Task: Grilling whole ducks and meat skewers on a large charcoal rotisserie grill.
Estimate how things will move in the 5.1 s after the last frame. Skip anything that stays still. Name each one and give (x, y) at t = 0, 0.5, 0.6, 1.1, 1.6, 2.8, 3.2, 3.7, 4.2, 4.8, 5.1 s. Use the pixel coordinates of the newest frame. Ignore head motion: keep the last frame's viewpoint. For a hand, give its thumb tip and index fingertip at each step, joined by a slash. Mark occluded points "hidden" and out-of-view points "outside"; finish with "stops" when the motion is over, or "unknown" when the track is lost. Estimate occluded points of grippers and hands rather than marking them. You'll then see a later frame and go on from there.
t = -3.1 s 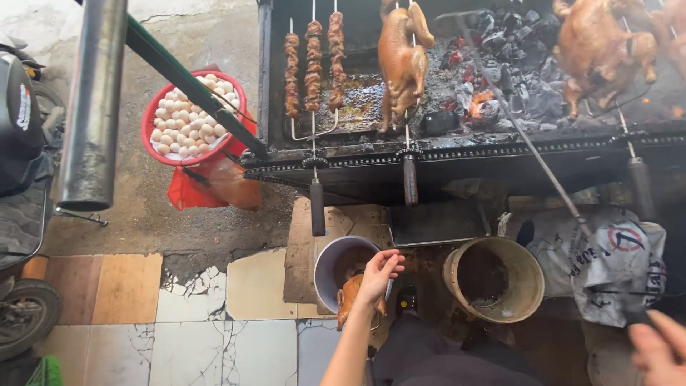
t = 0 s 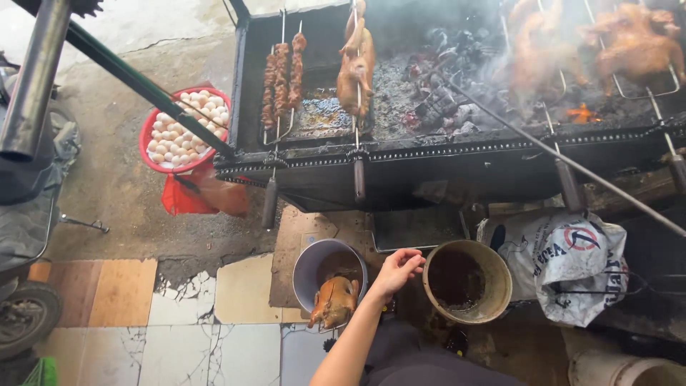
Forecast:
long metal coal poker with black handle: hidden hidden hidden (510, 201) (473, 215) (463, 198) (505, 256) hidden hidden (648, 311) (648, 311)
left hand: (419, 256)/(422, 253) (405, 247)/(408, 245) (400, 246)/(404, 244) (388, 247)/(392, 244) (371, 254)/(376, 251) (379, 257)/(383, 255) (431, 281)/(433, 277) outside (460, 357)/(454, 352) (442, 337)/(430, 330) (479, 344)/(465, 338)

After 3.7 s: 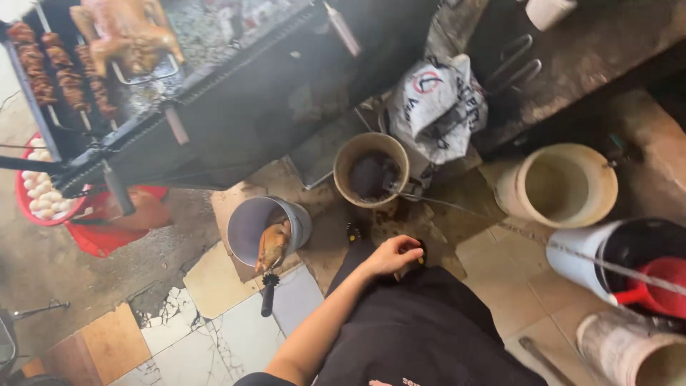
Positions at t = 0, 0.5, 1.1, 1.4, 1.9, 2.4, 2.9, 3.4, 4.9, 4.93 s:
large golden duck on a spit: outside outside outside outside outside outside (396, 76) (262, 63) (251, 70) (252, 71)
left hand: (416, 250)/(414, 243) (366, 240)/(365, 239) (348, 232)/(342, 233) (379, 222)/(372, 223) (374, 252)/(370, 252) (403, 189)/(405, 187) (406, 332)/(413, 307) (369, 265)/(397, 247) (384, 231)/(380, 251) (385, 230)/(380, 250)

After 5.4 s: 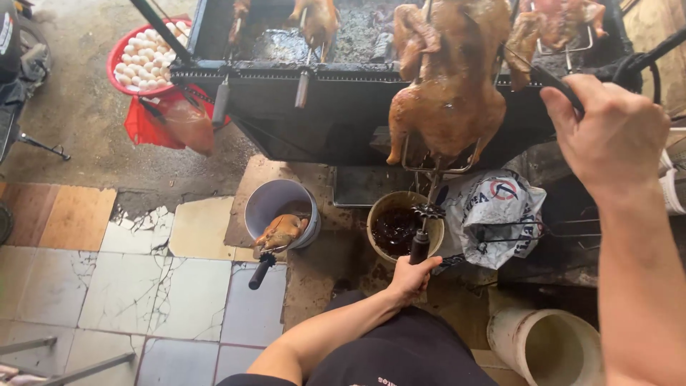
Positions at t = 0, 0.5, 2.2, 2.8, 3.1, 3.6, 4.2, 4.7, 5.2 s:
large golden duck on a spit: (452, 80) (462, 71) (470, 72) (475, 104) (475, 125) (440, 14) outside (404, 12) (408, 0)
smaller pale golden duck on a spit: (317, 21) (317, 21) (317, 21) (317, 21) (317, 21) (327, 14) outside (329, 1) (330, 6)
black-handled knife: (544, 77) (515, 121) hidden hidden hidden hidden hidden hidden hidden
left hand: (438, 258)/(423, 272) (439, 258)/(428, 269) (428, 247)/(439, 259) (388, 227)/(408, 233) (306, 179)/(325, 185) (319, 97)/(329, 114) (323, 92)/(315, 96) (331, 103)/(323, 109) (332, 104)/(326, 112)
right hand: (548, 98)/(572, 89) (534, 132)/(557, 128) unknown

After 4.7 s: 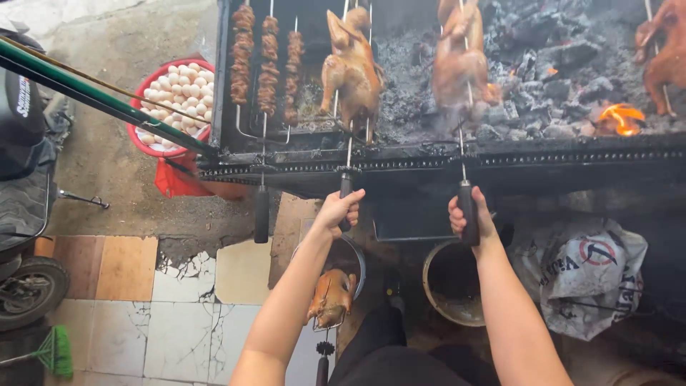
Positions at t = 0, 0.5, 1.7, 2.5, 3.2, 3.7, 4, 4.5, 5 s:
large golden duck on a spit: (461, 66) (463, 41) stops
smaller pale golden duck on a spit: (350, 73) (352, 66) hidden (353, 41) stops
three-pronged spit of meat skewers with green leaves: hidden hidden hidden hidden hidden hidden outside outside (630, 7)
left hand: (362, 190)/(352, 197) (361, 181)/(353, 186) (299, 373)/(307, 376) (332, 335)/(320, 347) (344, 375)/(342, 377) (359, 323)/(354, 322) (372, 314)/(366, 312) (406, 263)/(399, 259) (378, 366)/(375, 372)
right hand: (480, 185)/(452, 204) (514, 286)/(495, 290) (422, 350)/(423, 356) outside unknown

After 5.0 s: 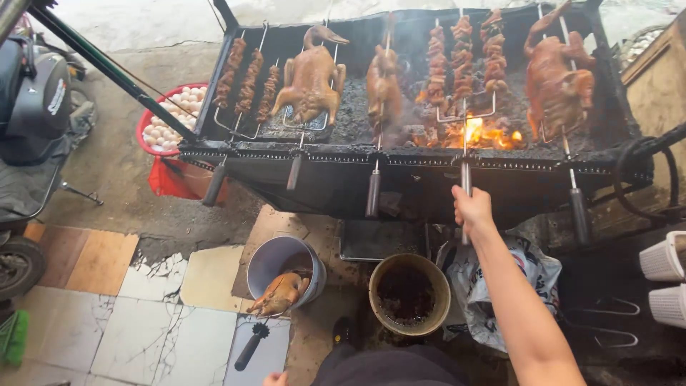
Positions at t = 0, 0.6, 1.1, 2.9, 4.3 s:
three-pronged spit of meat skewers with green leaves: (464, 64) (473, 78) (469, 70) (285, 45) (233, 54)
long metal tongs: (584, 320) (584, 320) (584, 320) (540, 353) (510, 129)
left hand: (296, 358)/(295, 365) (312, 327)/(310, 325) (313, 334)/(313, 336) (323, 237)/(322, 250) (266, 228)/(267, 236)
right hand: (454, 187)/(458, 197) (457, 187)/(463, 192) (472, 185)/(454, 194) outside/(598, 365) (501, 121)/(518, 113)

